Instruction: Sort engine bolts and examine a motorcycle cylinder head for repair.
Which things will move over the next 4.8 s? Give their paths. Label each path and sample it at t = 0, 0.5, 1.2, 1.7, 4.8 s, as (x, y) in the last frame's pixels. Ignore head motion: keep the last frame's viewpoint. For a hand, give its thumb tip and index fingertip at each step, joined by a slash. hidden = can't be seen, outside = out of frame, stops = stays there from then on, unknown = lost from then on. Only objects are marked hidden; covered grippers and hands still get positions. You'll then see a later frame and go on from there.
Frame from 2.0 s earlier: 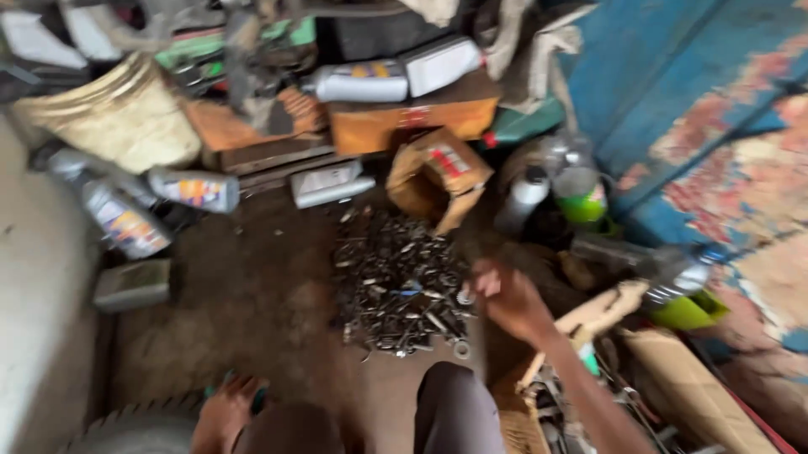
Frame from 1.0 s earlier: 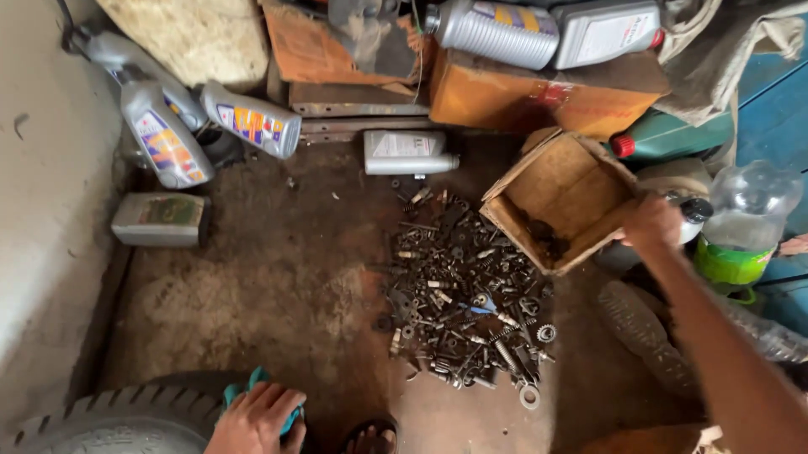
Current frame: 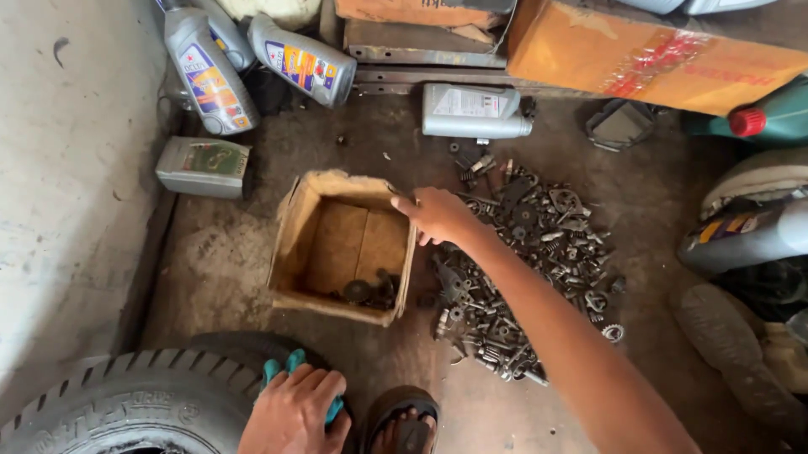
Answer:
small open cardboard box: (345, 247) (361, 266) stops
teal cloth rag: (300, 383) (287, 379) (269, 378) (285, 413) hidden
pile of bolts and engine parts: (528, 267) (516, 277) (518, 292) (541, 304) (541, 304)
left hand: (337, 413)/(332, 397) (333, 401)/(328, 382) (327, 396)/(324, 386) (324, 418)/(320, 424) unknown
right hand: (401, 206)/(416, 216) (456, 197)/(464, 170) (457, 229)/(470, 208) (496, 159)/(520, 161) unknown

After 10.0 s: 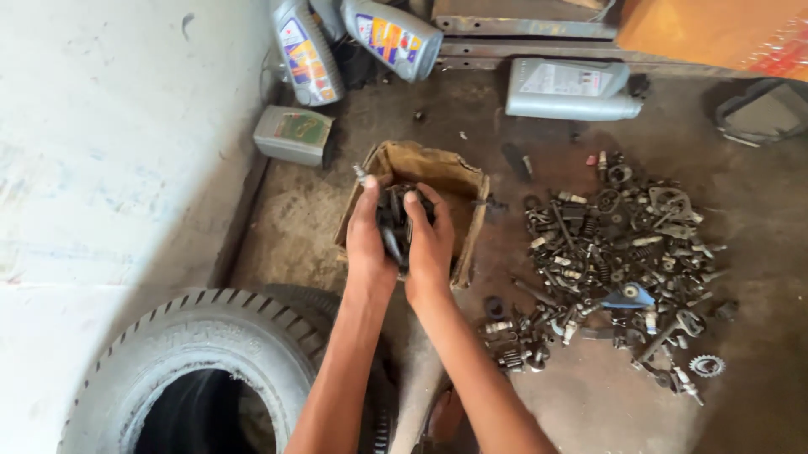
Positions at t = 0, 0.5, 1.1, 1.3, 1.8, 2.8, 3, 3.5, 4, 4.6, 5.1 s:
pile of bolts and engine parts: (612, 265) (612, 265) (612, 265) (612, 265) (598, 222) (588, 209) (579, 204) (596, 214) (651, 271) stops
handful of bolts and spark plugs: hidden hidden hidden hidden hidden hidden hidden hidden (563, 275) (599, 333) (396, 254)
left hand: (372, 185)/(391, 178) (379, 191)/(372, 180) (373, 193)/(372, 184) (321, 205)/(315, 192) (379, 179)/(379, 171) (495, 263)/(502, 234) (497, 240)/(482, 213) (511, 202)/(507, 185) (546, 255)/(548, 251) (592, 287)/(603, 286) (372, 199)/(384, 193)
right hand: (415, 198)/(419, 186) (467, 192)/(465, 180) (496, 294)/(507, 296) (400, 164)/(402, 136) (481, 336)/(470, 310) (555, 306)/(533, 286) (570, 247)/(568, 234) (545, 293)/(574, 295) (581, 286)/(580, 270) (639, 324)/(626, 307) (418, 212)/(414, 202)

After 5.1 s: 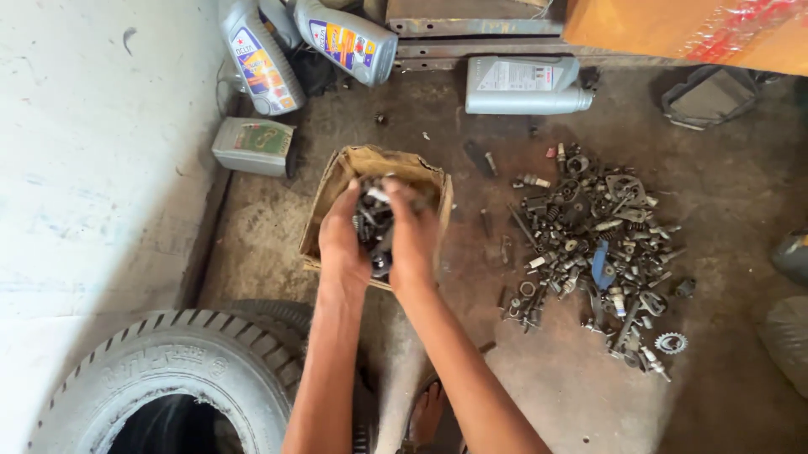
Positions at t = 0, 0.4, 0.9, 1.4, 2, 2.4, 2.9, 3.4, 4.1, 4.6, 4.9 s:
pile of bolts and engine parts: (593, 252) (593, 252) (593, 252) (593, 252) (593, 252) (593, 252) (593, 252) (603, 195) (592, 210) stops
handful of bolts and spark plugs: (375, 227) (408, 224) stops
handful of metal parts with blue bracket: hidden hidden hidden hidden hidden hidden hidden hidden hidden (587, 263) (604, 275)
flat dark metal plate: (478, 158) (478, 158) (478, 158) (501, 167) (413, 208) hidden hidden hidden hidden hidden hidden
small dark nut: (380, 120) (380, 120) (380, 120) (391, 108) (426, 30) hidden hidden hidden hidden hidden hidden
left hand: (354, 186)/(366, 180) (352, 148)/(348, 130) (380, 147)/(375, 125) (373, 144)/(372, 138) (391, 92)/(383, 83) (409, 240)/(398, 233) (408, 145)/(412, 125) (536, 205)/(536, 189) (564, 204)/(562, 181) (602, 229)/(602, 220) (623, 233)/(624, 227)
right hand: (397, 193)/(393, 185) (432, 197)/(436, 181) (495, 174)/(505, 144) (487, 185)/(506, 169) (457, 185)/(451, 173) (492, 219)/(482, 209) (474, 265)/(472, 241) (563, 270)/(549, 245) (632, 244)/(648, 237) (639, 244)/(634, 230) (645, 258)/(629, 243)

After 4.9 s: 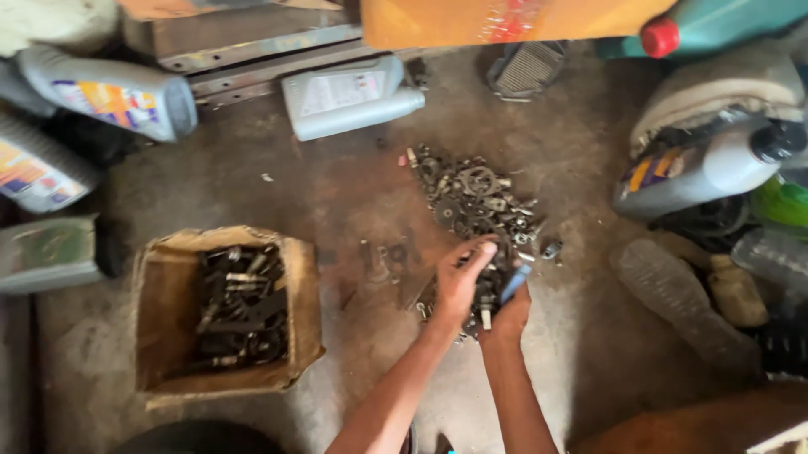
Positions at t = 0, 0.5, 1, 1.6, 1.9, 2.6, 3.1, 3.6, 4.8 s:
pile of bolts and engine parts: (477, 208) (477, 208) (477, 208) (477, 208) (477, 208) (435, 220) (438, 230) (436, 232) (410, 275)
handful of metal parts with blue bracket: (496, 284) (510, 278) (248, 296) (225, 292) stops
left hand: (492, 250)/(494, 241) (487, 248)/(495, 238) (148, 280)/(177, 264) (101, 285)/(100, 263) (281, 252)/(285, 239) (378, 247)/(356, 219) (374, 246)/(360, 222) (377, 246)/(359, 219) (406, 245)/(412, 238)
right hand: (521, 267)/(506, 253) (529, 264)/(510, 248) (227, 280)/(222, 257) (172, 301)/(172, 272) (374, 327)/(436, 302) (352, 193)/(358, 163) (394, 210)/(392, 189) (410, 205)/(411, 182) (424, 260)/(421, 244)

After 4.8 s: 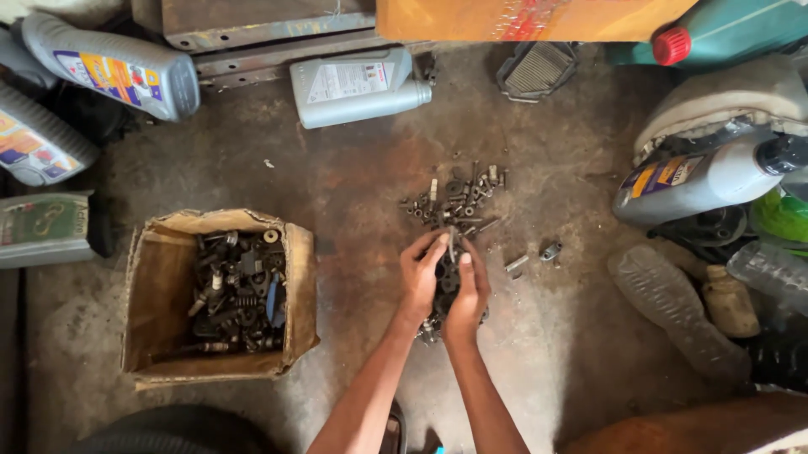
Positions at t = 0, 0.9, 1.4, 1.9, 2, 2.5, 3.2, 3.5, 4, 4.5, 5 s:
silver oil bottle with white label: (357, 88) (357, 88) (357, 88) (357, 88) (357, 88) (357, 88) (357, 88) (357, 88) (358, 134) (331, 113) (331, 113)
pile of bolts and engine parts: (457, 208) (457, 208) (457, 208) (457, 208) (457, 208) (457, 208) (457, 208) (457, 208) (457, 208) (457, 208) (400, 287)
handful of gears and bolts: (447, 275) (337, 292) (239, 289) (237, 279) stops
left hand: (445, 240)/(450, 233) (292, 254)/(318, 236) (191, 264)/(198, 248) (358, 269)/(341, 246) (373, 286)/(345, 247) (360, 283)/(355, 251) (355, 292)/(352, 261) (361, 288)/(356, 264) (350, 300)/(348, 257) (374, 288)/(374, 253) (406, 222)/(408, 218)
right hand: (467, 256)/(461, 239) (357, 279)/(354, 250) (236, 290)/(241, 268) (453, 261)/(452, 249) (469, 247)/(470, 237) (423, 180)/(432, 150) (472, 210)/(468, 201) (468, 150)/(458, 111) (471, 184)/(461, 163) (473, 191)/(476, 177) (422, 255)/(426, 238)

